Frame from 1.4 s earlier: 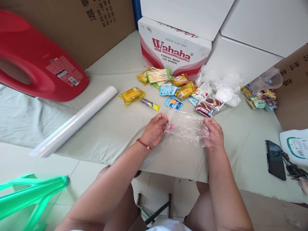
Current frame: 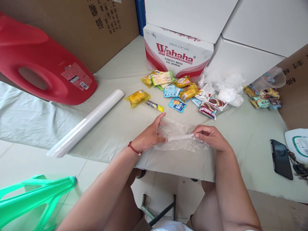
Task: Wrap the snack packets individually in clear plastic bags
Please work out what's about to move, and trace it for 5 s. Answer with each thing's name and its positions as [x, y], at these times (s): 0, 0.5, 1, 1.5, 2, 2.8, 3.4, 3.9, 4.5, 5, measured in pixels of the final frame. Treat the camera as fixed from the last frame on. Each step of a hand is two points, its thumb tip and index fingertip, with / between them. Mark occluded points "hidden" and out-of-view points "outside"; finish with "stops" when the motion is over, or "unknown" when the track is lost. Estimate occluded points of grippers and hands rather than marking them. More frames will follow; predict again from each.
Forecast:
clear plastic wrap sheet: [180, 136] [177, 124] [177, 128] [181, 132] [185, 133] [194, 139] [192, 146] [187, 138] [185, 135] [184, 135]
left hand: [168, 141]/[166, 114] [156, 118]/[145, 110] [177, 128]/[174, 135] [161, 118]/[160, 124] [155, 124]/[155, 128] [165, 129]/[163, 130] [169, 124]/[163, 128] [173, 127]/[177, 125] [173, 126]/[171, 115] [172, 124]/[167, 114]
right hand: [195, 135]/[194, 136] [196, 122]/[195, 122] [182, 134]/[179, 135] [200, 126]/[198, 127] [210, 138]/[210, 140] [172, 150]/[171, 150] [159, 156]/[155, 148] [164, 163]/[163, 167] [199, 123]/[198, 123] [204, 124]/[204, 126]

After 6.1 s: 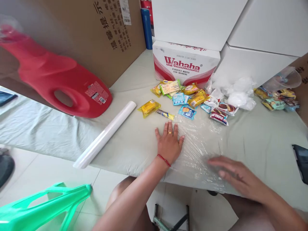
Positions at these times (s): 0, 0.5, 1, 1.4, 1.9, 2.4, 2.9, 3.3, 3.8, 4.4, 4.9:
clear plastic wrap sheet: [198, 148] [198, 151] [198, 150] [198, 149] [198, 150] [197, 150] [193, 151] [195, 147] stops
green-edged cracker packet: [170, 87] [170, 87] [170, 87] [170, 87] [172, 88] [172, 91] [216, 121] [235, 143] [235, 141] [243, 144] [229, 140]
blue biscuit packet: [187, 112] [185, 112] [191, 110] [198, 109] stops
right hand: [217, 172]/[207, 163] [185, 116]/[184, 109] [192, 113]/[195, 111] [197, 98]/[196, 98] [176, 89]/[171, 84] [178, 93]/[170, 88] [217, 128]/[214, 115] [234, 150]/[237, 138] [232, 148]/[240, 137] [246, 149]/[248, 140] [235, 144]/[233, 137]

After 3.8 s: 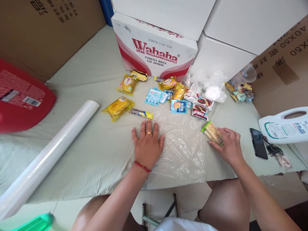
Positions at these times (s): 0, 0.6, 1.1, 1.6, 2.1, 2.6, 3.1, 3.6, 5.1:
clear plastic wrap sheet: [179, 146] [180, 148] [179, 148] [177, 152] [176, 154] [177, 153] [178, 152] [178, 153] [168, 141]
green-edged cracker packet: [213, 133] [219, 135] [209, 135] [173, 139] [167, 140] [170, 137] [177, 133] [171, 135] [172, 136]
left hand: [163, 135]/[157, 123] [162, 135]/[157, 123] [159, 134]/[158, 123] [155, 132]/[155, 124] [156, 132]/[154, 123] [156, 132]/[153, 123] [155, 132]/[153, 123] [156, 133]/[153, 124] [147, 140]/[153, 130]
right hand: [211, 139]/[216, 129] [222, 140]/[223, 131] [214, 139]/[212, 131] [175, 145]/[172, 130] [170, 147]/[165, 133] [171, 145]/[169, 131] [178, 141]/[176, 127] [172, 143]/[168, 128] [187, 131]/[187, 132]

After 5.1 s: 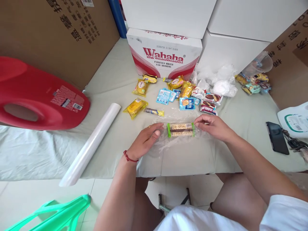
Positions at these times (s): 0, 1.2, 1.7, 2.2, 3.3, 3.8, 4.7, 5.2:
clear plastic wrap sheet: [178, 133] [181, 127] [181, 125] [181, 126] [186, 128] [186, 129] [192, 122] [199, 123]
green-edged cracker packet: [181, 130] [182, 129] [181, 129] [180, 130] [182, 129] [182, 129] [192, 122] [198, 123]
left hand: [160, 132]/[164, 125] [178, 132]/[183, 130] [178, 133]/[184, 128] [174, 132]/[181, 130] [178, 128]/[182, 129] [178, 129]/[170, 121] [194, 142]/[199, 129] [192, 125]/[190, 123]
right hand: [195, 124]/[195, 126] [195, 110]/[193, 111] [178, 109]/[178, 110] [183, 131]/[177, 129] [184, 142]/[177, 139] [198, 134]/[198, 127] [198, 124]/[191, 122] [199, 127]/[196, 121]

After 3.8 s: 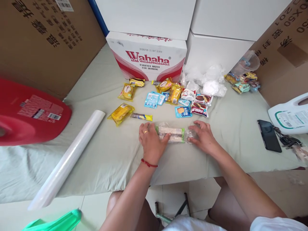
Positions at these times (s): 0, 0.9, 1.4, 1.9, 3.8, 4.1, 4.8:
clear plastic wrap sheet: [174, 133] [177, 127] [185, 127] [239, 114] hidden [245, 84] [245, 84]
green-edged cracker packet: [171, 134] [178, 126] [185, 127] [238, 114] hidden [245, 84] [245, 84]
clear plastic wrap sheet: hidden hidden hidden hidden hidden [192, 81] [183, 142]
left hand: [167, 134]/[159, 126] [183, 148]/[188, 133] [180, 129]/[178, 127] [186, 135]/[185, 135] [171, 146]/[176, 147] [173, 145]/[178, 144] [176, 128]/[180, 136]
right hand: [189, 138]/[189, 130] [185, 129]/[179, 126] [187, 131]/[185, 124] [237, 113]/[241, 116] unknown

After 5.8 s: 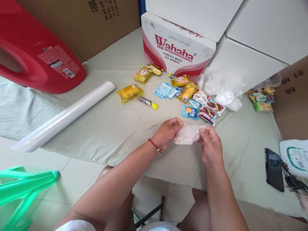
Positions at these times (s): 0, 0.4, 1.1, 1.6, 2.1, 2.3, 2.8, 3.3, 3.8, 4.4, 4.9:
clear plastic wrap sheet: [188, 134] [194, 131] [195, 130] [187, 129] [202, 134] [202, 134] [188, 128] [185, 134] [185, 127] [180, 123] [175, 126]
left hand: [187, 122]/[183, 126] [194, 134]/[186, 129] [188, 129]/[186, 121] [178, 122]/[175, 121] [187, 120]/[184, 122] [192, 127]/[186, 132] [172, 119]/[167, 117] [183, 119]/[178, 127] [161, 107]/[159, 114] [184, 137]/[185, 126] [184, 134]/[180, 136]
right hand: [202, 127]/[203, 131] [209, 126]/[211, 129] [208, 127]/[209, 131] [209, 129]/[206, 131] [195, 129]/[197, 127] [193, 131]/[197, 127] [198, 131]/[197, 127] [198, 131]/[197, 130] [211, 127]/[211, 128] [207, 129]/[210, 125] [199, 133]/[202, 129]

